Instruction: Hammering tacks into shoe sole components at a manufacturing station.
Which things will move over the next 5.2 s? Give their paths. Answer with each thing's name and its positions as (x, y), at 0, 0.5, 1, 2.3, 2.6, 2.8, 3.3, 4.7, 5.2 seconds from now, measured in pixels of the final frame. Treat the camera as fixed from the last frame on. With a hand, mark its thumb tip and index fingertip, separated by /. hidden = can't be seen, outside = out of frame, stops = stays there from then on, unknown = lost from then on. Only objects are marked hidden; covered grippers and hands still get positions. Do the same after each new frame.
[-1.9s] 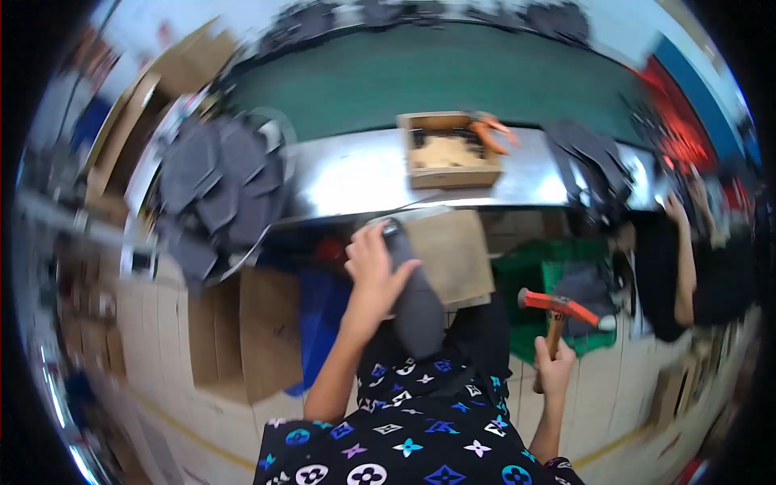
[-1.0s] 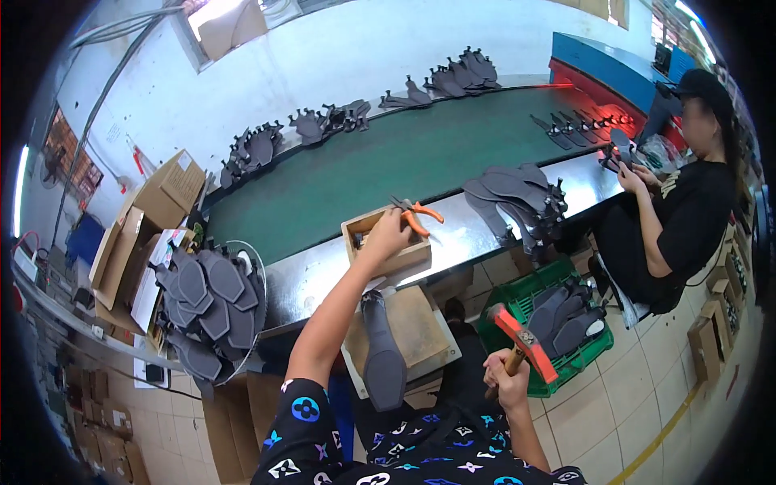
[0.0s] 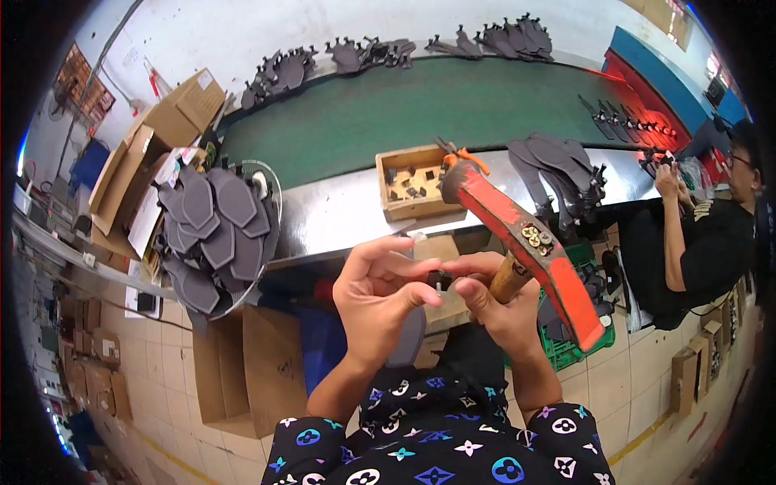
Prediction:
red hammer with wooden handle: (519, 257) (481, 243) (428, 239) (518, 267) (567, 266) (444, 267) (417, 292) (428, 297) (428, 297)
gray heeled shoe sole: (409, 333) (396, 305) (413, 313) (414, 317) (416, 315) (416, 314) (430, 407) (187, 287) (197, 278)
small black heel tip with pin: (439, 279) (428, 271) (415, 250) (411, 256) (411, 256) (413, 273) (420, 349) hidden hidden
left hand: (435, 291)/(404, 243) (403, 256)/(388, 229) (417, 265)/(408, 253) (417, 277)/(394, 226) (419, 279)/(393, 225) (411, 271)/(405, 245) (422, 375)/(429, 376) (147, 259)/(142, 265) (174, 246)/(158, 247)
right hand: (457, 281)/(450, 263) (433, 285)/(436, 272) (424, 253)/(420, 244) (475, 315)/(485, 275) (478, 303)/(480, 273) (436, 291)/(438, 286) (436, 297)/(425, 276) (543, 261)/(524, 260) (591, 170)/(604, 166)

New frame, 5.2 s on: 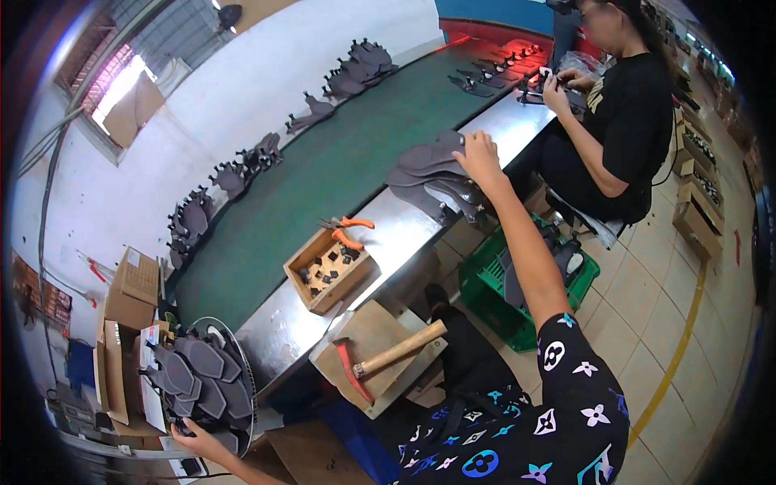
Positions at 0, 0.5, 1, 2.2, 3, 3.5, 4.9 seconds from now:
red hammer with wooden handle: (378, 360) (378, 360) (492, 326) (385, 309) (343, 337) (355, 328) (379, 359)
gray heeled shoe sole: (433, 155) (278, 379) (371, 370) (351, 384) (388, 380) (387, 374) (407, 466)
small black heel tip with pin: hidden hidden hidden (350, 344) (347, 335) (345, 331) (382, 431)
left hand: (181, 418)/(170, 424) (302, 380)/(263, 382) (352, 353)/(321, 350) (347, 351)/(324, 341) (352, 343)/(342, 334) (350, 341)/(345, 329) (382, 440)/(402, 441)
right hand: (458, 151)/(468, 138) (306, 367)/(298, 351) (499, 339)/(512, 338) (357, 351)/(349, 333) (356, 339)/(341, 331) (368, 349)/(359, 334) (379, 431)/(370, 420)

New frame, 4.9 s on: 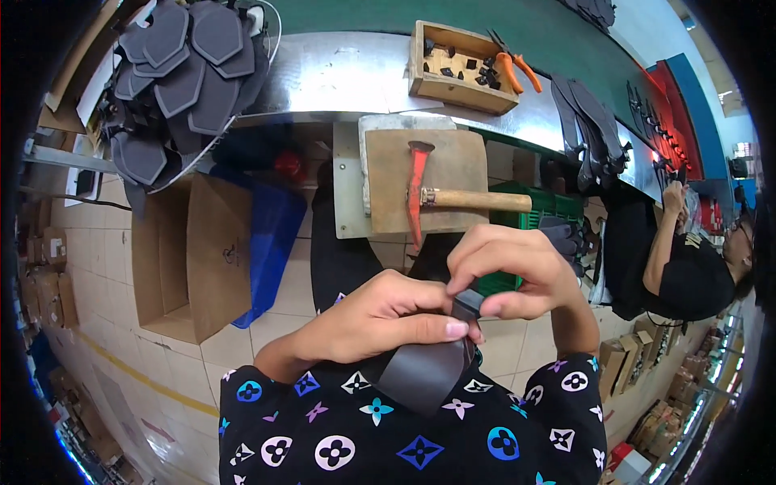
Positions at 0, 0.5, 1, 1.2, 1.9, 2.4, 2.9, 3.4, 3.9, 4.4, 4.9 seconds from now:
red hammer with wooden handle: (449, 196) (449, 196) (449, 196) (449, 196) (449, 196) (446, 212) (553, 266) (585, 209) (584, 130) (482, 85) (433, 120)
gray heeled shoe sole: (430, 361) (464, 299) (313, 51) (300, 61) stops
gray heeled shoe sole: hidden hidden (606, 118) (631, 112) (489, 110) (518, 131) (514, 184) (533, 200) (533, 200) (423, 195) (428, 212)
small black heel tip with pin: hidden hidden hidden hidden hidden hidden hidden hidden (508, 111) (447, 105) (438, 120)
left hand: (461, 318)/(468, 330) (451, 275)/(467, 272) (328, 51)/(313, 27) (392, 71)/(394, 39) (461, 191)/(460, 140) (443, 175)/(461, 150) (403, 136)/(389, 103) (429, 66)/(422, 62) (495, 98)/(477, 103) (431, 129)/(425, 111) (427, 145)/(423, 123)
right hand: (479, 305)/(457, 275) (534, 247)/(534, 225) (608, 141)/(614, 141) (626, 125)/(628, 124) (432, 214)/(448, 171) (443, 209)/(477, 211) (528, 265)/(523, 261) (554, 194)/(543, 183) (529, 129)/(525, 114) (460, 119)/(457, 104) (444, 143)/(444, 122)

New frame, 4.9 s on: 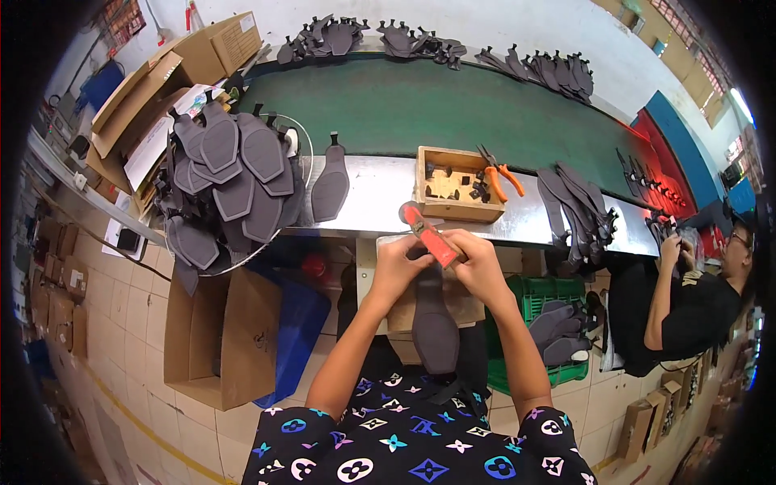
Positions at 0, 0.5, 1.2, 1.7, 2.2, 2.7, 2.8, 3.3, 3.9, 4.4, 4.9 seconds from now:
red hammer with wooden handle: (434, 239) (478, 241) (558, 280) (437, 278) (450, 287) (450, 287) (450, 287) (450, 287) (486, 302) (556, 362) (569, 303)
gray heeled shoe sole: (433, 313) (435, 311) (432, 311) (439, 390) (457, 399) (337, 137) (330, 159) (353, 179) stops
gray heeled shoe sole: hidden hidden hidden hidden hidden (591, 192) (590, 193) (508, 180) (417, 294) (422, 298) (422, 298)
small black heel tip with pin: (438, 237) (433, 248) (429, 249) (452, 331) (474, 356) hidden hidden hidden hidden hidden hidden
small black heel tip with pin: hidden hidden hidden hidden hidden hidden hidden hidden hidden (459, 177) (487, 206)
left hand: (432, 258)/(428, 240) (431, 259)/(434, 245) (429, 270)/(423, 215) (447, 356)/(448, 356) (469, 379)/(481, 391) (289, 184)/(287, 188) (325, 200)/(308, 189) (477, 256)/(479, 185) (413, 242)/(406, 229) (457, 181)/(456, 171) (481, 198)/(484, 205)
right hand: (444, 256)/(443, 239) (468, 285)/(470, 265) (510, 301)/(518, 270) (459, 301)/(453, 274) (498, 345)/(456, 361) (620, 232)/(624, 234) (623, 217)/(631, 218) (531, 196)/(537, 208) (492, 323)/(506, 328) (540, 359)/(535, 373) (537, 308)/(529, 302)

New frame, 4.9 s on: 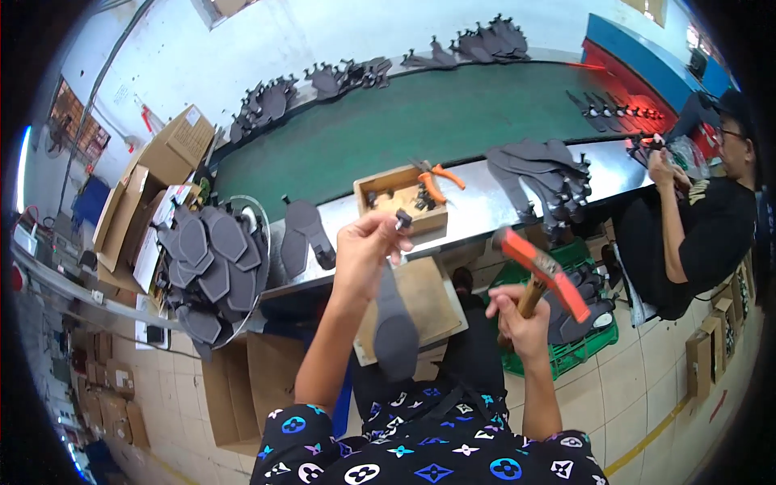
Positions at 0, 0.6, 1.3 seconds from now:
red hammer with wooden handle: (537, 281) (470, 303) (403, 236)
gray heeled shoe sole: (392, 321) (392, 321) (407, 327)
small black heel tip with pin: (403, 219) (400, 311) (388, 264)
left hand: (390, 216)/(401, 219) (386, 312)/(406, 318) (394, 279)/(384, 267)
right hand: (500, 298)/(493, 293) (402, 328)/(399, 305) (397, 268)/(396, 259)

